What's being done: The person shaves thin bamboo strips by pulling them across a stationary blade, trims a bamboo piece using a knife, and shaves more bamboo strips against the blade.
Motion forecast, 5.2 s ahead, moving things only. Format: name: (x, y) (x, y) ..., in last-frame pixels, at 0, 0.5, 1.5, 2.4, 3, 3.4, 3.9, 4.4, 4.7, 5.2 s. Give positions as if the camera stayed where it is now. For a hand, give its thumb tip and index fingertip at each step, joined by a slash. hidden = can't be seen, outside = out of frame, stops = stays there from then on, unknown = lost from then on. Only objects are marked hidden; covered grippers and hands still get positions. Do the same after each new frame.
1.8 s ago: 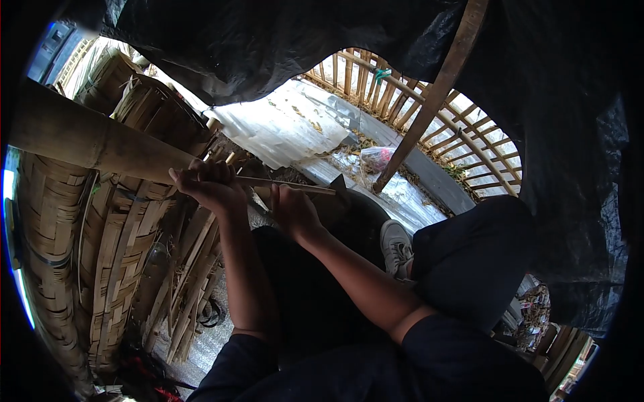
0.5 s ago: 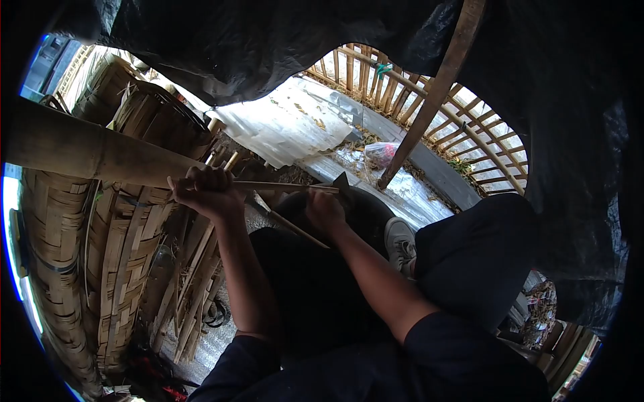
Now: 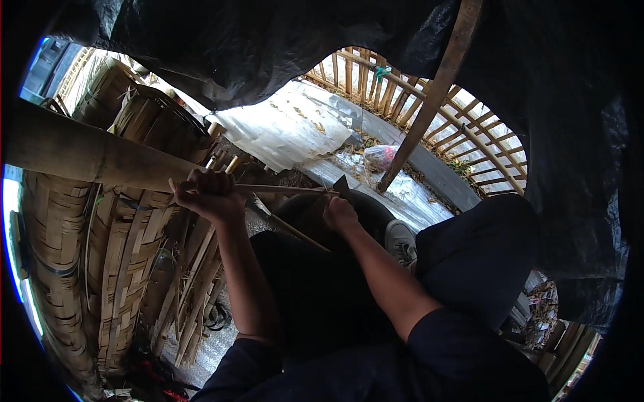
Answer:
thin bamboo strip: (260, 188) (260, 186) (255, 187) (251, 183) (254, 188) (255, 181) (277, 185) (256, 188) (256, 186) (256, 195)
small knife: (327, 192) (322, 192) (300, 189) (339, 189) (359, 188) (355, 186) (354, 172) (261, 171) (285, 166) (297, 199)
left hand: (170, 181)/(202, 191) (169, 179)/(201, 188) (167, 179)/(196, 187) (149, 192)/(178, 200) (169, 174)/(204, 180) (182, 171)/(215, 177) (205, 170)/(235, 172) (182, 173)/(208, 184) (189, 163)/(212, 176) (173, 180)/(203, 198)
right hand: (321, 196)/(326, 206) (322, 192)/(324, 204) (301, 199)/(306, 205) (350, 209)/(353, 216) (358, 189)/(357, 197) (356, 185)/(352, 195) (356, 175)/(352, 186) (273, 187)/(275, 202) (294, 171)/(300, 187) (297, 202)/(300, 214)

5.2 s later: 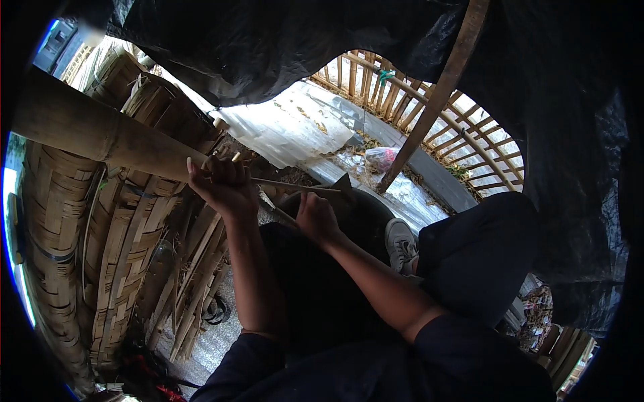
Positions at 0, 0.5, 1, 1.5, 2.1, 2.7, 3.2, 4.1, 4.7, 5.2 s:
small knife: (304, 191) (318, 188) (308, 183) (304, 185) (324, 190) (292, 182) (307, 184) (324, 192) (326, 192) (313, 187)
left hand: (187, 163)/(216, 182) (175, 166)/(206, 183) (178, 158)/(210, 174) (172, 168)/(203, 180) (173, 163)/(205, 175) (178, 160)/(210, 172) (175, 161)/(207, 173) stops
right hand: (304, 194)/(306, 207) (314, 190)/(316, 201) (311, 186)/(313, 198) (306, 191)/(308, 202) (321, 192)/(324, 200) (294, 192)/(298, 197) (303, 188)/(306, 195) (319, 199)/(324, 204) (323, 198)/(326, 203) (311, 194)/(314, 198)

